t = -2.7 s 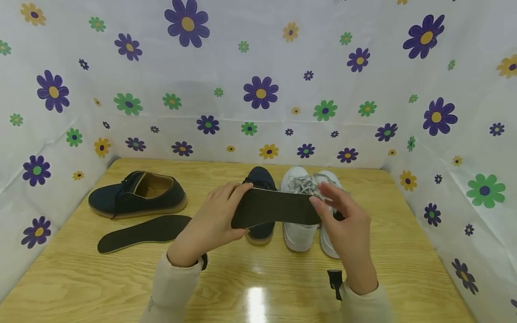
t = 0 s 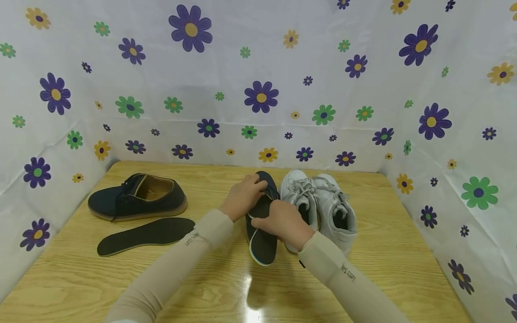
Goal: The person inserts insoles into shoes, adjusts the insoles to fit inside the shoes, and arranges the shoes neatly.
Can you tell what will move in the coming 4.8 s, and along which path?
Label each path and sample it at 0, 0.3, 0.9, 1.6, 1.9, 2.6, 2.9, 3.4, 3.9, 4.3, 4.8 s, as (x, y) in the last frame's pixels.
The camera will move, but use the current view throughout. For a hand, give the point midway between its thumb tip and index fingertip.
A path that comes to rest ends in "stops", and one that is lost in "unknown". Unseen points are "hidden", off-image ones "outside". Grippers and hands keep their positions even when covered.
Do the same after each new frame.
black insole: (262, 235) (258, 232) (259, 241) (259, 228) (257, 224) (261, 212) (261, 208) (262, 202) (262, 204) (263, 202) hidden
right hand: (252, 222) (248, 218) (250, 220) (247, 222) (247, 215) (249, 221) (247, 219) (244, 212) (243, 216) (245, 214) (248, 212)

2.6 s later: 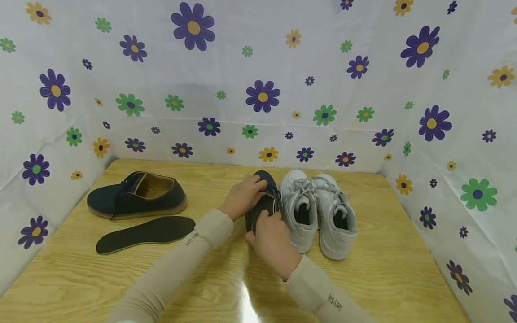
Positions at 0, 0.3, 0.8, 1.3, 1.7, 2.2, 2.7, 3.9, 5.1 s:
black insole: (262, 212) (262, 207) (263, 202) (263, 204) (264, 201) hidden hidden (264, 207) (259, 210)
right hand: (250, 220) (248, 219) (245, 211) (244, 215) (245, 213) (248, 212) (249, 211) (247, 217) (267, 199)

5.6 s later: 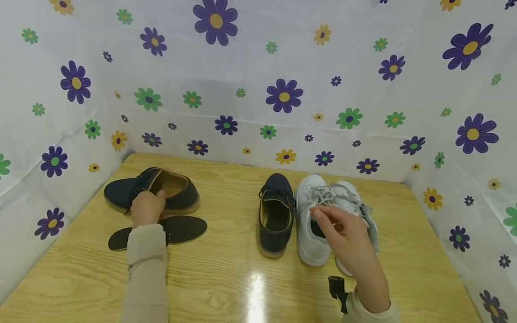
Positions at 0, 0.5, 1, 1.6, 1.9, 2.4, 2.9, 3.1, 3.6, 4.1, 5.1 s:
black insole: (166, 231) (166, 231) (166, 231) (166, 231) (166, 231) (166, 231) (153, 239) (153, 238) (160, 239) (211, 225) (265, 231)
navy shoe with tan lining: (153, 191) (180, 189) (223, 202) (237, 207) (241, 209) (242, 216) (238, 230) stops
left hand: (160, 199) (171, 193) (202, 195) (213, 200) (217, 201) (220, 202) (176, 221) (171, 224) (170, 222) (200, 200) (234, 200)
right hand: (301, 207) (309, 205) (312, 205) (312, 205) (313, 206) (315, 209) (311, 231) (308, 240) (302, 249) (288, 249) (283, 228)

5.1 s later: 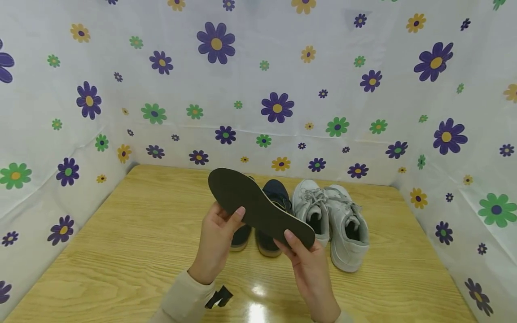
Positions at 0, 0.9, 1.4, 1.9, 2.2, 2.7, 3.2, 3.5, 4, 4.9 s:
black insole: (260, 209) (287, 220) (283, 221) (280, 219) (268, 242) (254, 240) (246, 232) (242, 228) (239, 227) (240, 223)
left hand: (233, 200) (254, 210) (260, 214) (243, 189) (224, 189) (231, 194) stops
right hand: (278, 223) (300, 212) (273, 217) (272, 220) (258, 226) (245, 225) (234, 217) (231, 214) (228, 212) (227, 234)

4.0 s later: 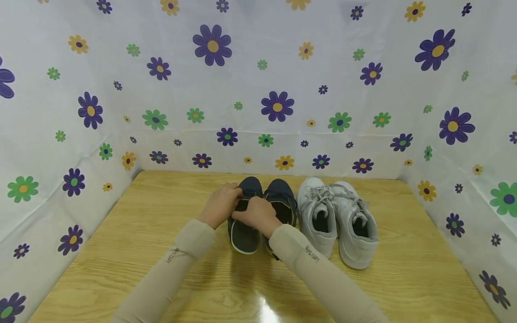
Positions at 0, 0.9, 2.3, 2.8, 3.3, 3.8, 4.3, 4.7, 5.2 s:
black insole: (244, 229) (245, 225) (244, 219) (243, 217) (242, 211) stops
right hand: (233, 214) (232, 236) (236, 238) (234, 230) (233, 217) (233, 222) (231, 217) (237, 224) (234, 225)

